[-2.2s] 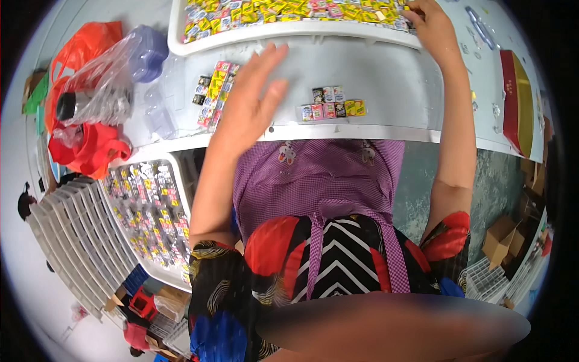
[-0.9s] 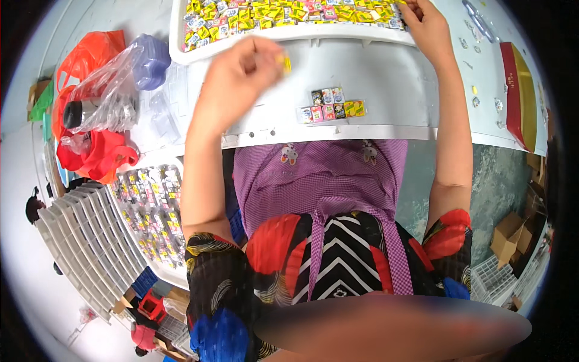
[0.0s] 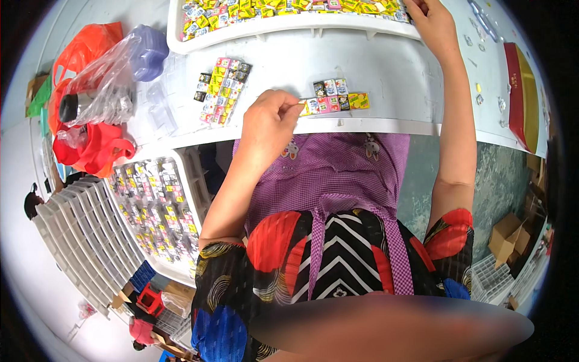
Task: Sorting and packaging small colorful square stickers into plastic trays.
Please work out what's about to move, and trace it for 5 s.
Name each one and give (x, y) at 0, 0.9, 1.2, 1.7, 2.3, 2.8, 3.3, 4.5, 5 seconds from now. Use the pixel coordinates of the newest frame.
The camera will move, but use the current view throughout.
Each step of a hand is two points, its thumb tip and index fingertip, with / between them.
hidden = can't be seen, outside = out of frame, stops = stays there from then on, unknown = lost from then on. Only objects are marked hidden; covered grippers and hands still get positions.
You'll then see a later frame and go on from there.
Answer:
clear plastic tray filled with stickers: (332, 99) (337, 97) (270, 85) (211, 93) (217, 91) (210, 86) (205, 85) (223, 89) (217, 83)
stack of filled sticker trays: (223, 89) (223, 89) (223, 89) (223, 89) (223, 89) (230, 89) (228, 90) (234, 96) hidden
clear plastic blister tray: hidden hidden hidden (437, 87) (339, 105) (345, 88) stops
yellow square sticker: (303, 107) (269, 114) (258, 118) (204, 121) stops
left hand: (298, 109)/(292, 103) (331, 82)/(324, 77) (248, 76)/(246, 76) (186, 86)/(181, 85) (309, 115)/(313, 87) (223, 101)/(195, 73) (212, 96)/(193, 72) (229, 117)/(201, 76) (312, 14)/outside
right hand: outside/(410, 2) outside outside (442, 81)/(447, 65) (362, 114)/(357, 96) (308, 116)/(305, 100) (247, 107)/(241, 94) (282, 134)/(267, 101) (379, 10)/(376, 4)

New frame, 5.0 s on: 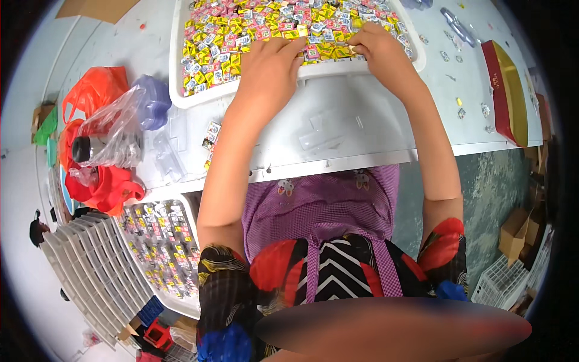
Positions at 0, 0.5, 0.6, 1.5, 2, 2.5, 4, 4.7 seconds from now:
clear plastic blister tray: (330, 132) (330, 132) (330, 132) (330, 132) (346, 132) (347, 135) (346, 134) (333, 133)
pink square sticker: hidden hidden hidden (317, 100) (345, 125) (347, 128) (345, 126) (341, 135)
left hand: (296, 63)/(301, 42) (295, 56)/(297, 51) (294, 58)/(298, 52) (310, 106)/(313, 90) (341, 132)/(343, 125) (337, 130)/(338, 124) (340, 136)/(341, 126) (326, 124)/(339, 98)
right hand: (357, 47)/(354, 42) (360, 51)/(361, 45) (361, 52)/(360, 45) (358, 134)/(349, 120) (363, 139)/(352, 128) (355, 141)/(351, 133) (354, 143)/(351, 134) (408, 53)/(406, 41)

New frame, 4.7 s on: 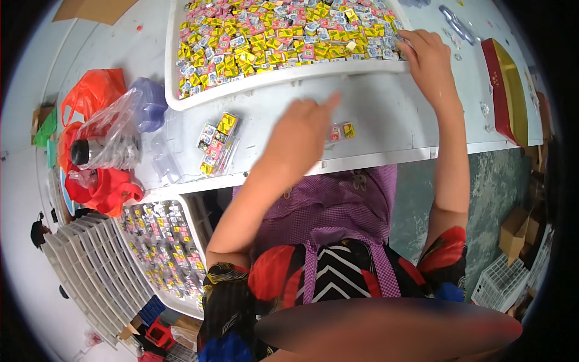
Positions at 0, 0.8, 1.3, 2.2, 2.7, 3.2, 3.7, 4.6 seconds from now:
clear plastic blister tray: (329, 134) (329, 134) (318, 141) (326, 141) (326, 141) (326, 141) (330, 138) (329, 147)
pink square sticker: hidden (309, 115) (315, 126) (326, 145) stops
blue and white square sticker: (399, 39) (379, 91) (326, 138) (346, 145) stops
yellow square sticker: hidden hidden hidden hidden hidden (305, 126) (319, 142) (320, 150)
left hand: (319, 124)/(332, 97) (303, 106)/(306, 102) (310, 142)/(310, 136) (304, 119)/(307, 104) (288, 36)/(289, 36) (300, 121)/(300, 114) (317, 146)/(316, 144) (292, 127)/(295, 120)
right hand: (403, 49)/(400, 37) (381, 92)/(375, 83) (333, 137)/(327, 131) (367, 72)/(359, 59) (336, 51)/(344, 47) (342, 45)/(340, 42) (345, 34)/(344, 33) (369, 17)/(364, 17)

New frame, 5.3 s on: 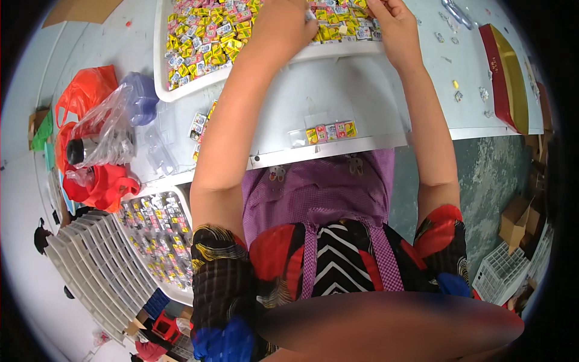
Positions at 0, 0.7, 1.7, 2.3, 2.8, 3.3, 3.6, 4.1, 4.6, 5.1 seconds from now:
clear plastic blister tray: (322, 132) (322, 132) (322, 132) (322, 132) (322, 132) (322, 132) (329, 130) (324, 128) (310, 132) (312, 134)
white and blue square sticker: (310, 15) (305, 133) (300, 138) (300, 138) (300, 138) (309, 135) (312, 134) hidden hidden hidden
yellow square sticker: hidden hidden (357, 4) (355, 2) hidden hidden hidden hidden (314, 112) (314, 119)
left hand: (302, 18)/(299, 9) (302, 152)/(305, 137) (280, 49)/(283, 30) (278, 1)/outside (297, 154)/(294, 139) (302, 154)/(304, 138) (307, 169)/(306, 137) (334, 164)/(342, 130) (325, 165)/(328, 136) (321, 165)/(326, 141)
right hand: (366, 3)/(365, 1) outside (366, 2)/outside (361, 10)/(357, 5) outside outside outside outside (321, 110)/(320, 104) (323, 122)/(321, 117)

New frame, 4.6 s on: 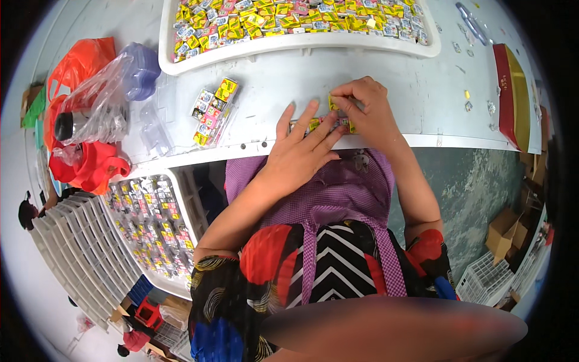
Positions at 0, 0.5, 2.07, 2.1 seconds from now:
left hand: (332, 158)/(340, 129) (328, 158)/(336, 135) (368, 61)/(362, 24) (374, 52)/(363, 15)
right hand: (336, 102)/(335, 95) (336, 114)/(335, 109) (392, 38)/(389, 26) (390, 42)/(387, 27)

